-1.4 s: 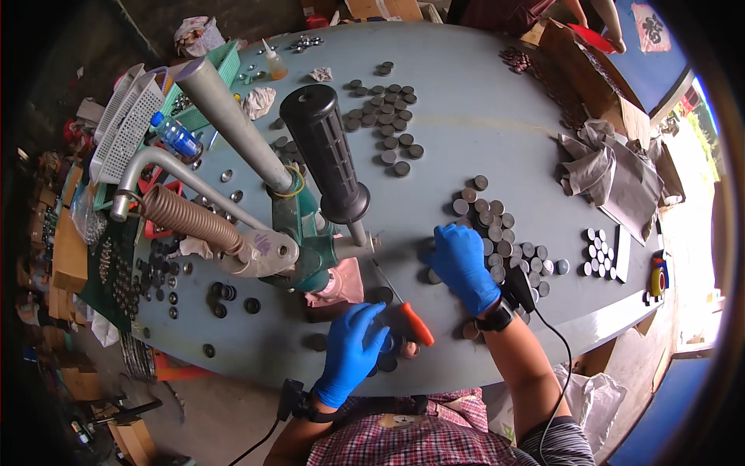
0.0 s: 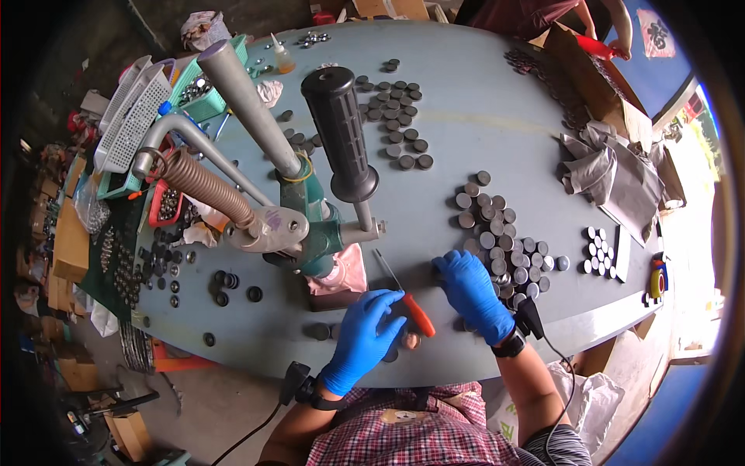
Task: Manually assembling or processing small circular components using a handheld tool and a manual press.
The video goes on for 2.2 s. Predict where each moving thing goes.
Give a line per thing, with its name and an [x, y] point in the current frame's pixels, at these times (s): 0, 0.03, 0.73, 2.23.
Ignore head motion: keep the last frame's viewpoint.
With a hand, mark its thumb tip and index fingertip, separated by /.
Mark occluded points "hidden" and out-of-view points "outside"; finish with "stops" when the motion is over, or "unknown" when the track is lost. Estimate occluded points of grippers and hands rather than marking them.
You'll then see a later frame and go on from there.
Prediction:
dark round button disc: [438, 275] [433, 279] [437, 323] hidden
left hand: [397, 320]/[395, 294] [401, 321]/[400, 294] [424, 341]/[421, 313] [418, 334]/[411, 306]
right hand: [433, 282]/[437, 270] [431, 288]/[434, 277] [456, 319]/[433, 333] [464, 312]/[438, 342]

